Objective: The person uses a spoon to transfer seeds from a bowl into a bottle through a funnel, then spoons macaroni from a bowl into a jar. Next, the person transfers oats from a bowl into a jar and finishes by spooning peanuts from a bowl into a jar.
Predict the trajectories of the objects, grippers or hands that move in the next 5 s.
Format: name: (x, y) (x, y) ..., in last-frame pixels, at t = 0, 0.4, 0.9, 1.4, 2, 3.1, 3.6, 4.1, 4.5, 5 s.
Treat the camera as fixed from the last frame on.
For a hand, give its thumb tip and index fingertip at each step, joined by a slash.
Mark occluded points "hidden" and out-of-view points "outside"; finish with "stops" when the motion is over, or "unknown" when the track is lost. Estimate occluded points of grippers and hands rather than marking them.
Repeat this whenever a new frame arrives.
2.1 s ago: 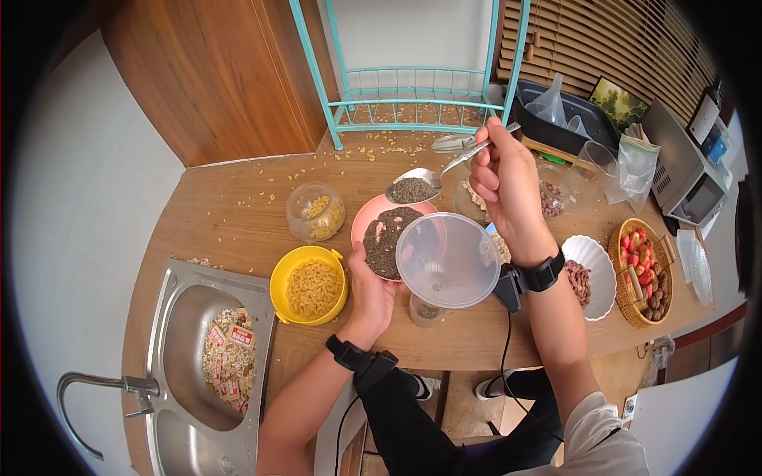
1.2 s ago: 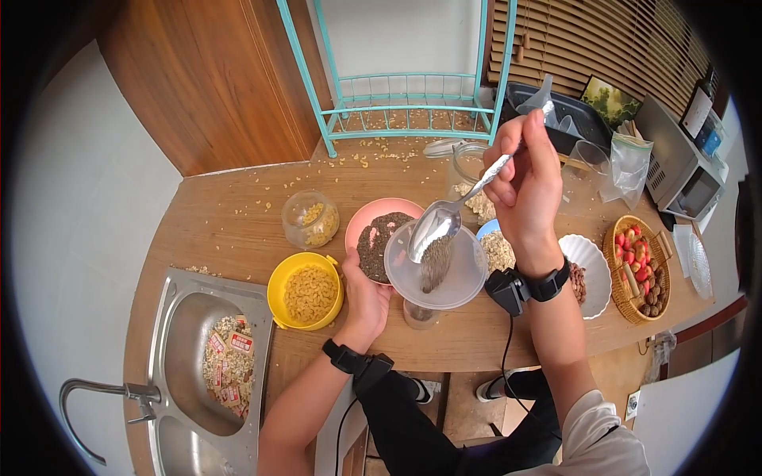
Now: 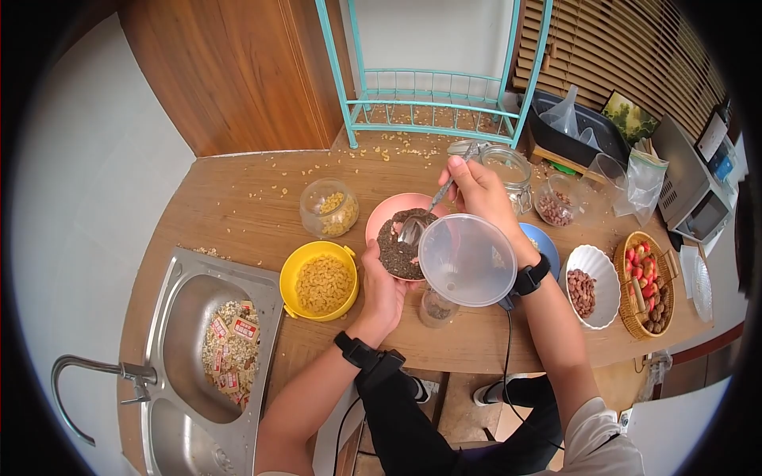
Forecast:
metal spoon: (433, 203) (427, 213) (433, 205) (433, 203) (435, 200) (495, 190) (506, 193) (496, 169) (439, 180) (437, 208)
right hand: (456, 157)/(445, 184) (441, 170)/(432, 200) (457, 160)/(445, 186) (463, 162)/(449, 181) (470, 152)/(456, 173) (553, 120)/(530, 144) (587, 124)/(548, 151) (578, 126)/(540, 138) (465, 150)/(451, 172) (447, 168)/(440, 196)

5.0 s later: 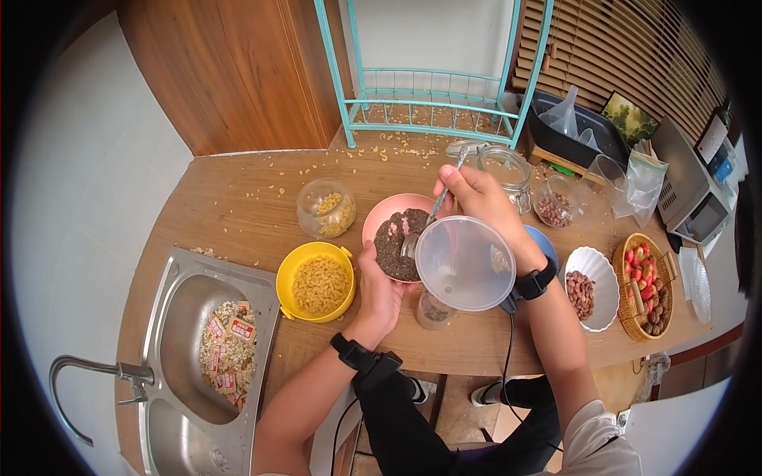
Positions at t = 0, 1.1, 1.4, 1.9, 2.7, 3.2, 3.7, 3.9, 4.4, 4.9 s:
metal spoon: (435, 209) (436, 203) (439, 193) (468, 171) (501, 191) (504, 194) (510, 184) (493, 162) (453, 170) (449, 193)
right hand: (446, 169)/(438, 197) (463, 159)/(452, 180) (477, 148)/(463, 167) (522, 129)/(504, 143) (555, 123)/(535, 147) (572, 124)/(544, 155) (596, 129)/(558, 147) (560, 122)/(528, 136) (500, 134)/(475, 150) (471, 148)/(459, 176)

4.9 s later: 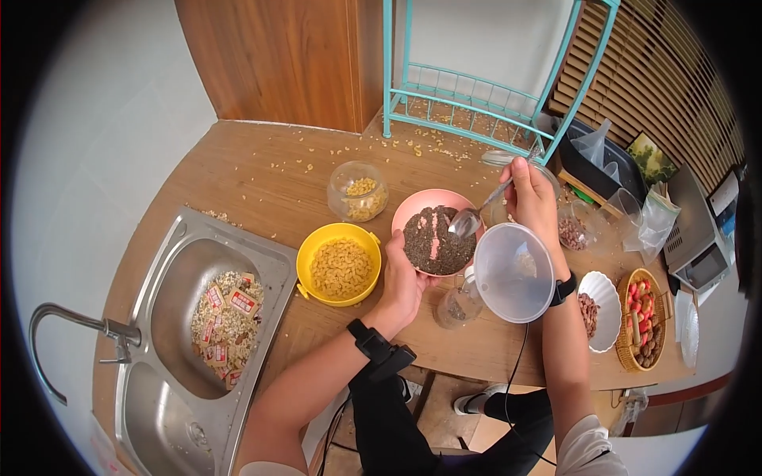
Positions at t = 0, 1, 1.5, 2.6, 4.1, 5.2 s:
metal spoon: (491, 198) (472, 215) (487, 200) (489, 189) (545, 189) (566, 214)
right hand: (519, 159)/(502, 183) (496, 171)/(483, 197) (525, 160)/(511, 177) (531, 164)/(513, 175) (604, 156)/(585, 168) (647, 183)/(610, 190)

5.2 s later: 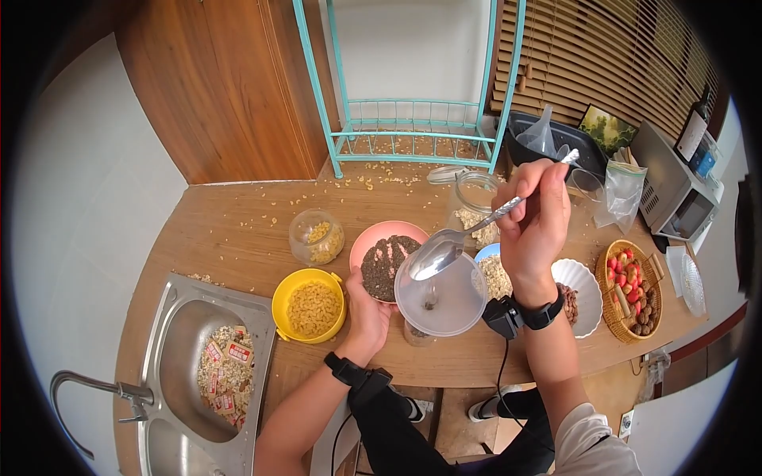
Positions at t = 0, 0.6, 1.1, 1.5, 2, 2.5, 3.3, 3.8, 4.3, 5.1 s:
metal spoon: (481, 224) (448, 192) (415, 213) (410, 238) (412, 245) (423, 229) (432, 207) (426, 211) (437, 207) (468, 212)
right hand: (566, 167)/(526, 187) (509, 153)/(478, 168) (441, 182)/(428, 201) (424, 198)/(416, 225) (428, 198)/(420, 224) (445, 185)/(435, 207) (471, 168)/(456, 186) (462, 178)/(448, 193) (481, 163)/(465, 181) (523, 155)/(504, 177)

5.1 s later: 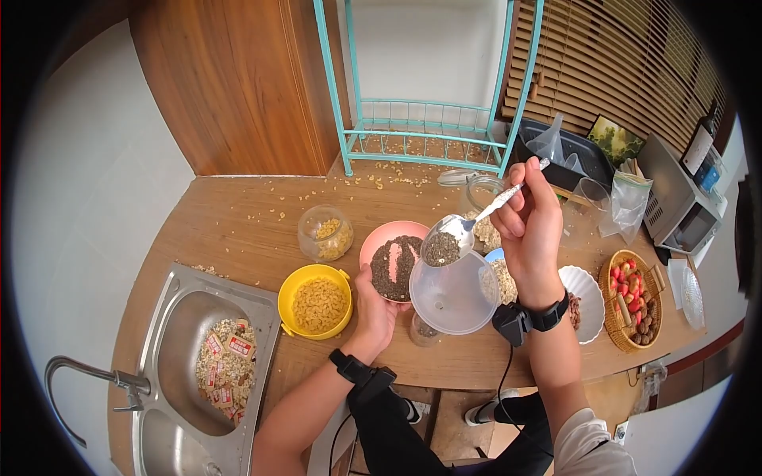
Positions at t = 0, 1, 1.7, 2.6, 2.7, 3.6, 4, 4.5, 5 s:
metal spoon: (482, 214) (495, 231) (460, 199) (437, 241) (443, 246) (443, 273) (441, 264) (442, 259) (447, 255)
right hand: (537, 161)/(519, 181) (572, 172)/(539, 197) (517, 163)/(492, 175) (468, 207)/(452, 227) (471, 217)/(457, 235) (479, 252)/(463, 260) (482, 250)/(467, 254) (490, 242)/(478, 249) (492, 240)/(479, 248)

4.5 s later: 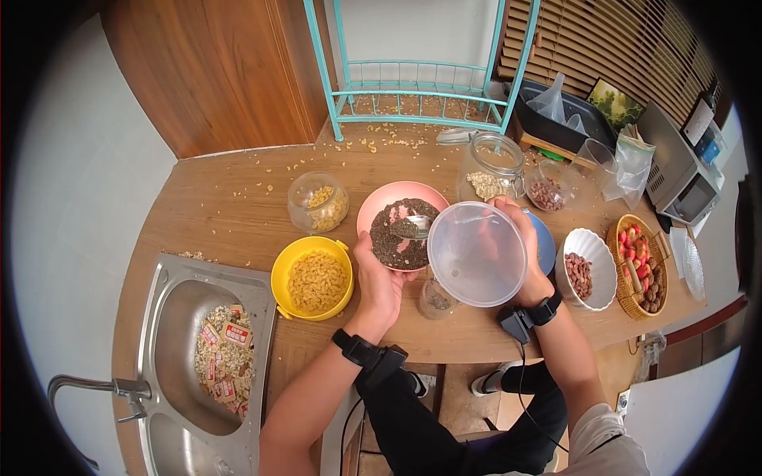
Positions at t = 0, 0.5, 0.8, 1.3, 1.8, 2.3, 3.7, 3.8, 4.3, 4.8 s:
metal spoon: (450, 223) (455, 218) (458, 211) (477, 191) (514, 171) (540, 213) (520, 193) (499, 192) (456, 199) (457, 212)
right hand: (501, 202)/(489, 210) (503, 200)/(490, 209) (515, 194)/(499, 205) (543, 176)/(526, 185) (588, 159)/(570, 167) (613, 199)/(595, 210) (584, 205)/(561, 202) (556, 197)/(535, 198) (490, 201)/(474, 200) (488, 213)/(475, 213)

